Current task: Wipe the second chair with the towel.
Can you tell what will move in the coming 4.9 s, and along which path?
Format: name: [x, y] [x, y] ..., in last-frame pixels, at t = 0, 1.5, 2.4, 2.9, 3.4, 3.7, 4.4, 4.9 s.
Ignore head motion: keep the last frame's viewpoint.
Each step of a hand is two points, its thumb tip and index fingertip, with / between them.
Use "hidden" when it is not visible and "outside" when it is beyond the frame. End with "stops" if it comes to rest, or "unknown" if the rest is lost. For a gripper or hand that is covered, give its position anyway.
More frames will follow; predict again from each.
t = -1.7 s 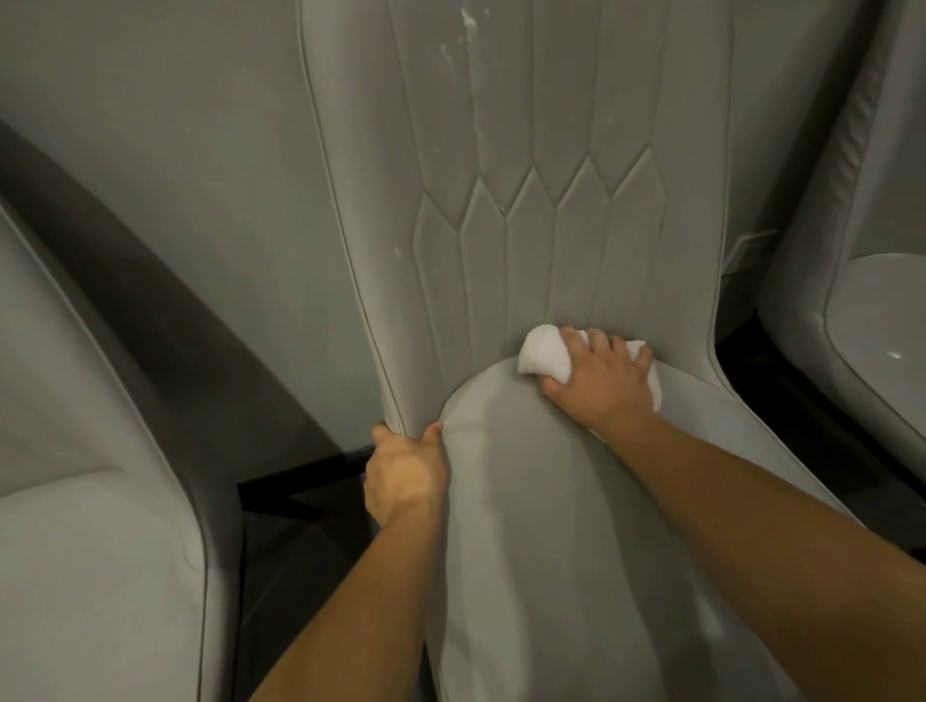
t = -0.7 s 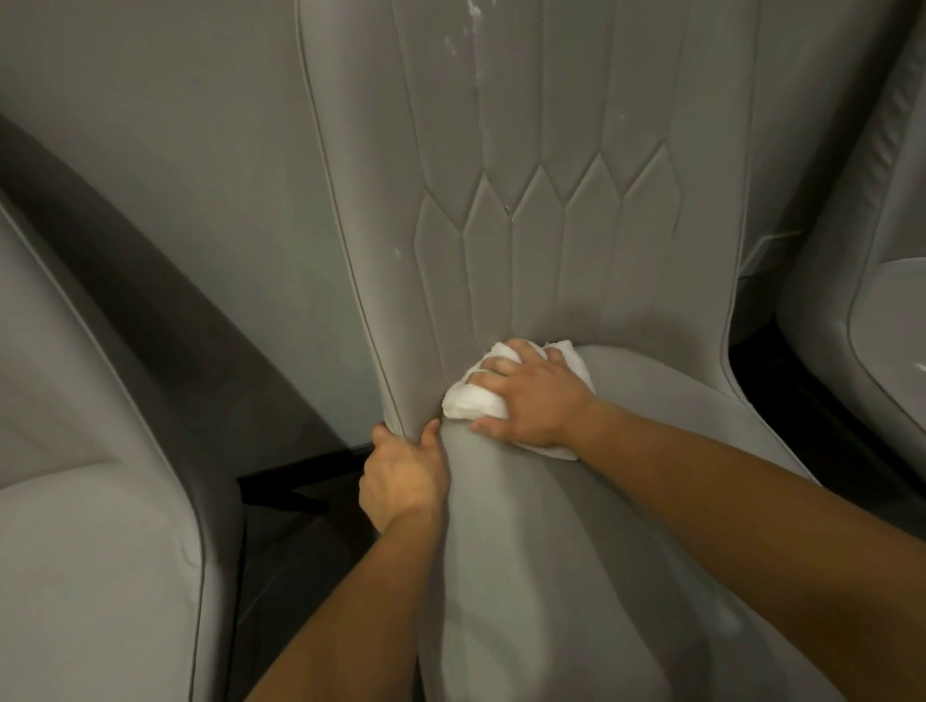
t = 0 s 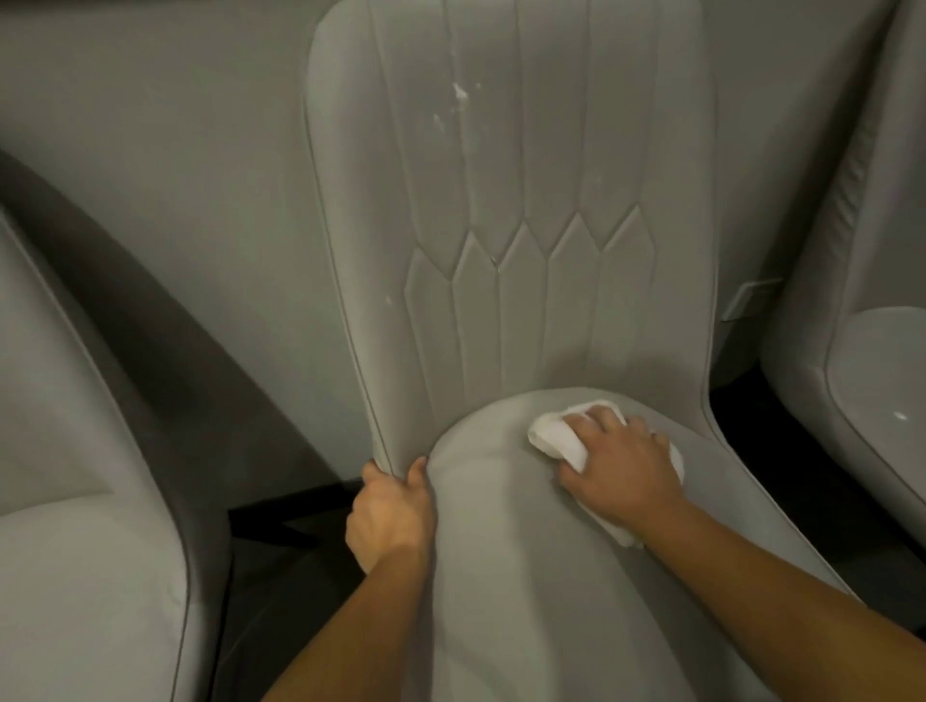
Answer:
white towel: [605, 459] [405, 188] [418, 136] [414, 84] [462, 180] [471, 269] [464, 319] [546, 352]
left hand: [416, 457]/[382, 478] [406, 446]/[393, 472] [421, 448]/[364, 428] [420, 450]/[377, 436] [419, 455]/[370, 441] stops
right hand: [562, 466]/[567, 421] [375, 241]/[379, 169] [374, 184]/[374, 78] [401, 140]/[361, 38] [423, 214]/[463, 140] [468, 301]/[442, 265] [413, 340]/[467, 301] [564, 369]/[542, 352]

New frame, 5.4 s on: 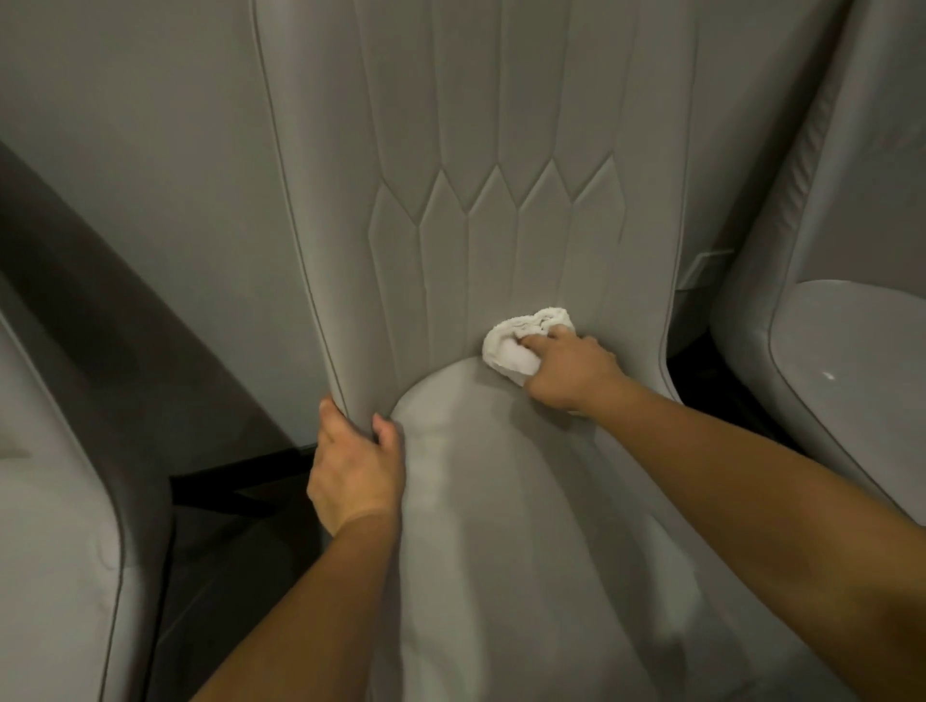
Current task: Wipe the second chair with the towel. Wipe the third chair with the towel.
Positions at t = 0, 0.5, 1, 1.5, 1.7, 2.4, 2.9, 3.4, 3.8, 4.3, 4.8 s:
white towel: [532, 349] [533, 393] [528, 399] [601, 468] [721, 400] outside outside outside outside [856, 319] [836, 312]
left hand: [375, 416]/[323, 402] [375, 418]/[323, 404] [374, 420]/[320, 404] [374, 444]/[367, 425] [359, 413]/[362, 374] outside outside outside outside/[863, 323] [823, 359]/[752, 365] [811, 359]/[747, 354]
right hand: [525, 378]/[519, 338] [487, 415]/[516, 356] [494, 415]/[504, 372] [565, 453]/[574, 432] [670, 381]/[674, 369] outside outside outside [925, 356]/[889, 321] [822, 307]/[807, 282] [806, 303]/[789, 286]

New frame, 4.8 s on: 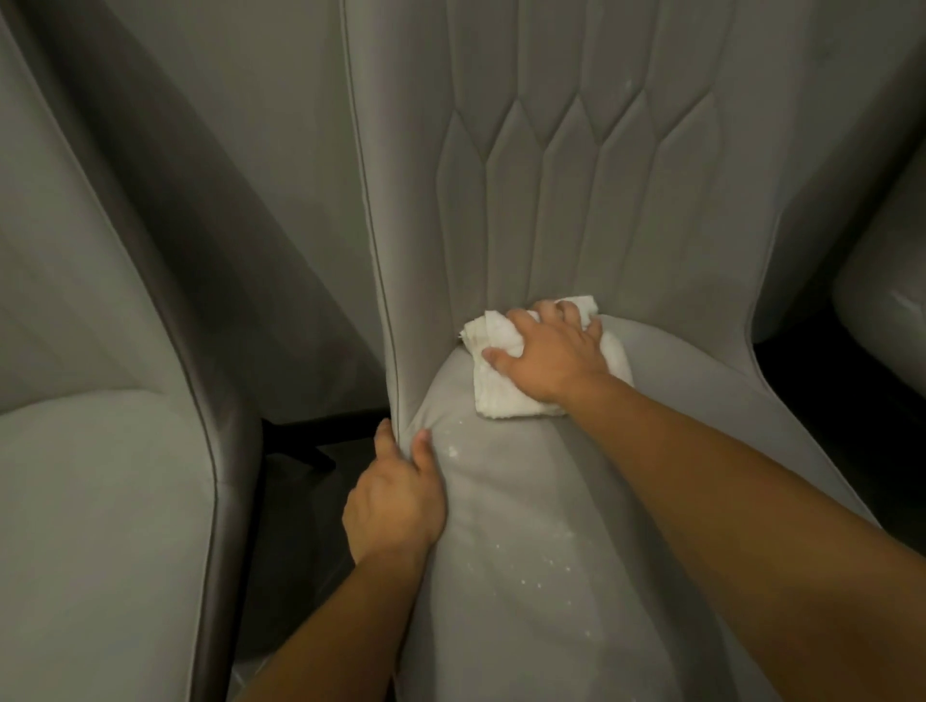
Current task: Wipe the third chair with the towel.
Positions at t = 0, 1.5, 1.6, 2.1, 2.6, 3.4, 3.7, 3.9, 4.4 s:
white towel: [544, 359] [508, 374] [509, 373] [613, 349] [723, 504] [568, 474] [593, 521] [588, 515] [544, 442]
left hand: [421, 430]/[381, 413] [421, 407]/[405, 430] [421, 407]/[405, 431] [421, 407]/[401, 432] [418, 408]/[395, 431] [417, 409]/[400, 432] [426, 401]/[386, 394] [437, 344]/[348, 293] [426, 274]/[368, 267]
right hand: [487, 348]/[505, 321] [466, 407]/[441, 368] [465, 404]/[441, 366] [572, 345]/[591, 303] [675, 497]/[704, 429] [499, 510]/[505, 419] [511, 556]/[524, 453] [505, 541]/[525, 446] [460, 449]/[492, 379]

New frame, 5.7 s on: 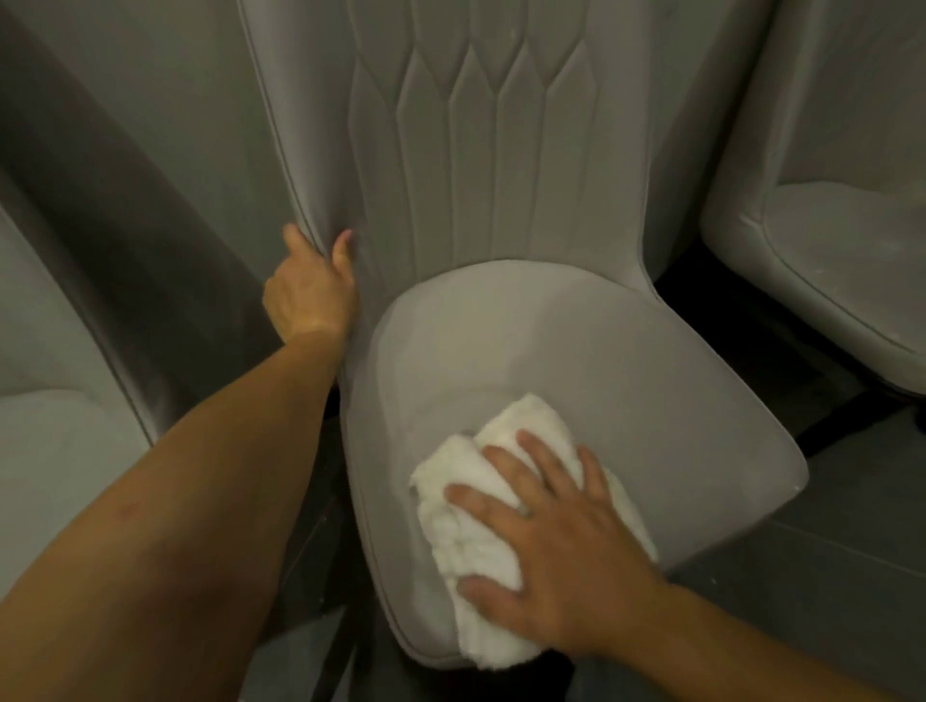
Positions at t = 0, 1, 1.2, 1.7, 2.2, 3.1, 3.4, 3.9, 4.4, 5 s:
white towel: [524, 528] [544, 403] [640, 469] [620, 355] [740, 412] [661, 372] [656, 360] [697, 384] [733, 461] [609, 311]
left hand: [339, 230]/[286, 234] [382, 359]/[336, 402] [375, 358]/[328, 401] [361, 358]/[325, 400] [362, 359]/[331, 397] [358, 361]/[329, 401] [361, 360]/[328, 400] [358, 361]/[325, 400] [360, 358]/[321, 398] [366, 354]/[336, 399]
right hand: [459, 593]/[447, 493] [482, 426]/[485, 357] [580, 498]/[575, 415] [560, 363]/[573, 312] [714, 420]/[723, 365] [611, 377]/[621, 324] [600, 372]/[615, 320] [681, 393]/[694, 341] [699, 486]/[711, 419] [559, 316]/[578, 278]

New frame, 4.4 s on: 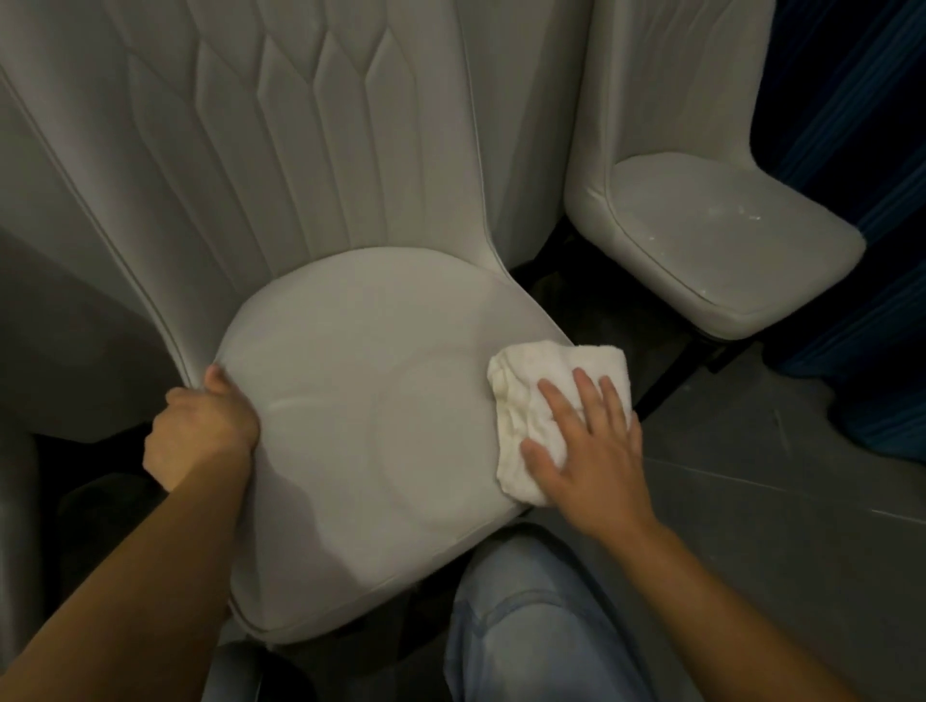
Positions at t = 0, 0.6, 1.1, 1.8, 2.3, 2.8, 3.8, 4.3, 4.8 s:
white towel: [558, 420] [468, 292] [285, 33] outside [109, 4] outside outside outside outside
left hand: [212, 364]/[182, 407] [217, 359]/[199, 406] [210, 356]/[190, 380] [225, 298]/[138, 278] [186, 225]/[138, 258] [184, 217]/[135, 263] [202, 229]/[103, 223] [185, 223]/[89, 207] [189, 221]/[110, 216]
right hand: [529, 445]/[544, 385] [420, 301]/[440, 262] [287, 13]/outside [28, 4]/outside [40, 59]/outside outside outside outside outside

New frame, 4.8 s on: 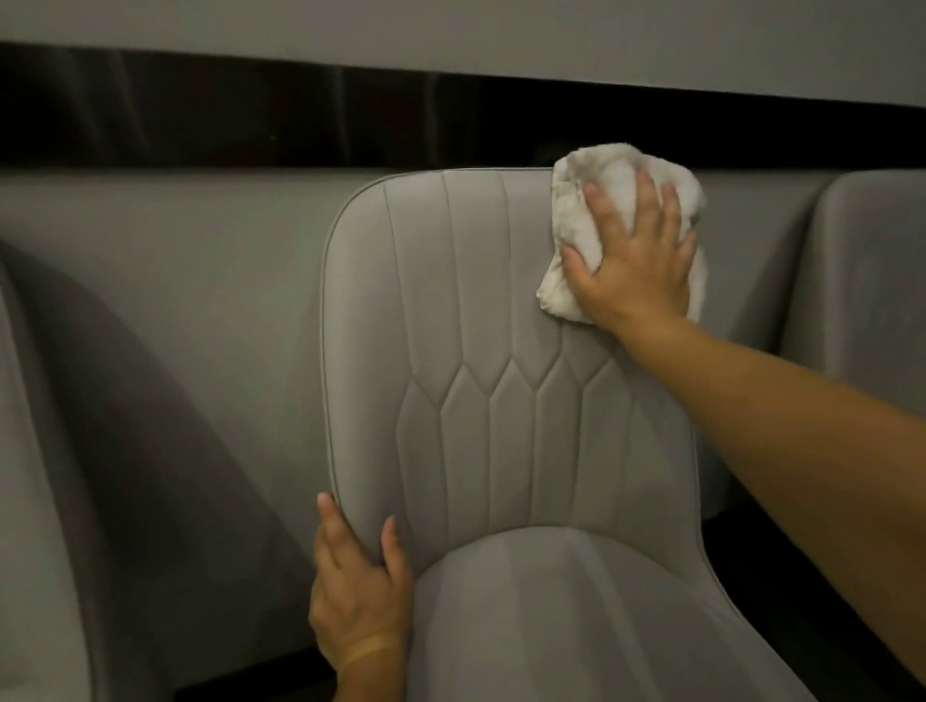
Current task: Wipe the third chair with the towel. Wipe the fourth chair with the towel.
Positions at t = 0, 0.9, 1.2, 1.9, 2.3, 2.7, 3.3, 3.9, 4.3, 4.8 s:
white towel: [625, 236] [579, 327] [415, 368] [573, 414] [495, 493] [526, 576] [541, 607] outside hidden hidden
left hand: [405, 516]/[338, 496] [402, 523]/[332, 494] [397, 522]/[335, 495] [395, 523]/[331, 496] [392, 522]/[326, 497] [390, 524]/[324, 496] [382, 531]/[314, 495] outside/[406, 677] unknown
right hand: [567, 249]/[595, 186] [522, 349]/[539, 294] [353, 378]/[387, 320] [513, 464]/[536, 396] [456, 564]/[457, 476] [468, 650]/[478, 556] [490, 662]/[494, 587] outside/[778, 695] unknown

